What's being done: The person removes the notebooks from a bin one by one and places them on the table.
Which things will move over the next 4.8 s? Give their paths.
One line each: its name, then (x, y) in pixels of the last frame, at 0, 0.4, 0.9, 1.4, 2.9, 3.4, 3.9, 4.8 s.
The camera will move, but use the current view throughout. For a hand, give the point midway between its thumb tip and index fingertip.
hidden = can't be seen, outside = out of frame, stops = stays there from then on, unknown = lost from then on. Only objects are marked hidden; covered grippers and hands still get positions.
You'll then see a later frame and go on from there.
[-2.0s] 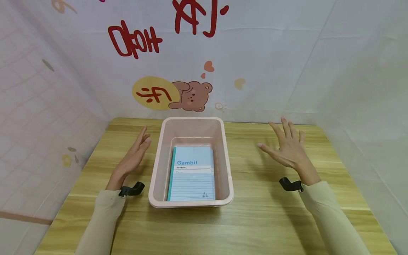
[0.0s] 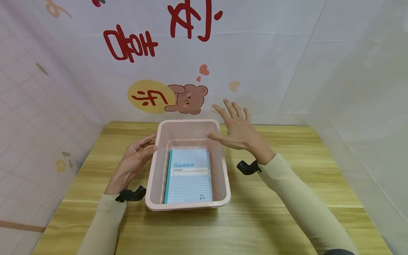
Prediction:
right hand: (210, 120) (196, 118) (177, 124) (172, 139) (170, 156) stops

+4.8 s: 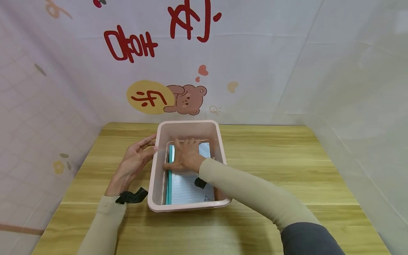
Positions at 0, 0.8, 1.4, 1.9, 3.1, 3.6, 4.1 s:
light blue Gambit notebook: (190, 173) (187, 167) (187, 154) (195, 135) (257, 120) (258, 132) (254, 139)
right hand: (169, 153) (164, 145) (162, 132) (174, 106) (246, 95) (247, 109) (242, 119)

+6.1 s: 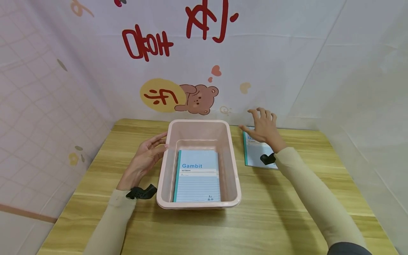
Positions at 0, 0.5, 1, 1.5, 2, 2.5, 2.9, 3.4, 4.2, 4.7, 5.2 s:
right hand: (245, 119) (239, 105) (219, 99) (192, 113) (183, 134) (179, 150) (180, 152) (180, 155) (179, 152) (182, 155) (180, 152)

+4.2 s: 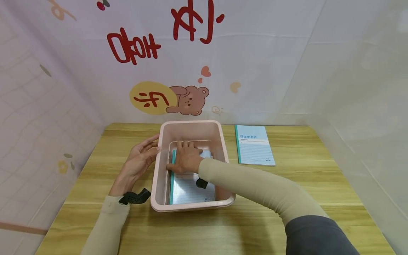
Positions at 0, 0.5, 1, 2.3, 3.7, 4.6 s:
light blue Gambit notebook: (193, 176) (193, 176) (193, 175) (191, 159) (223, 119) (274, 116)
right hand: (171, 155) (175, 157) (173, 154) (166, 137) (200, 86) (261, 90)

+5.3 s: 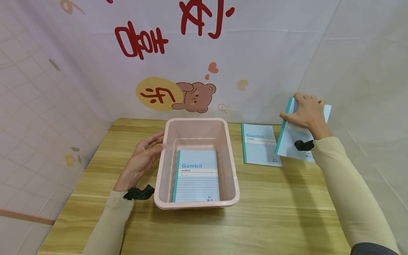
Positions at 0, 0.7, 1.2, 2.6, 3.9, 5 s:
light blue Gambit notebook: (303, 131) (301, 144) (299, 147) stops
right hand: (289, 104) (284, 124) (281, 129) (281, 115) (243, 94) (185, 122)

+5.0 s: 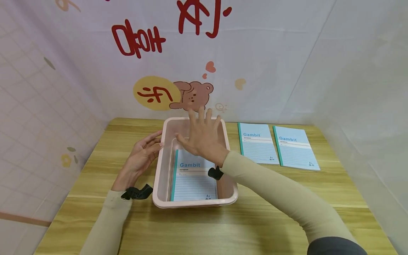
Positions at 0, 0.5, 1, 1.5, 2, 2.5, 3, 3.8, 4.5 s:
light blue Gambit notebook: (194, 174) (194, 174) (194, 174) (194, 175) (196, 174) (197, 172) (198, 172) (194, 165) (193, 149)
right hand: (182, 121) (176, 142) (176, 148) (177, 153) (177, 150) (178, 153) (177, 153) (173, 142) (174, 122)

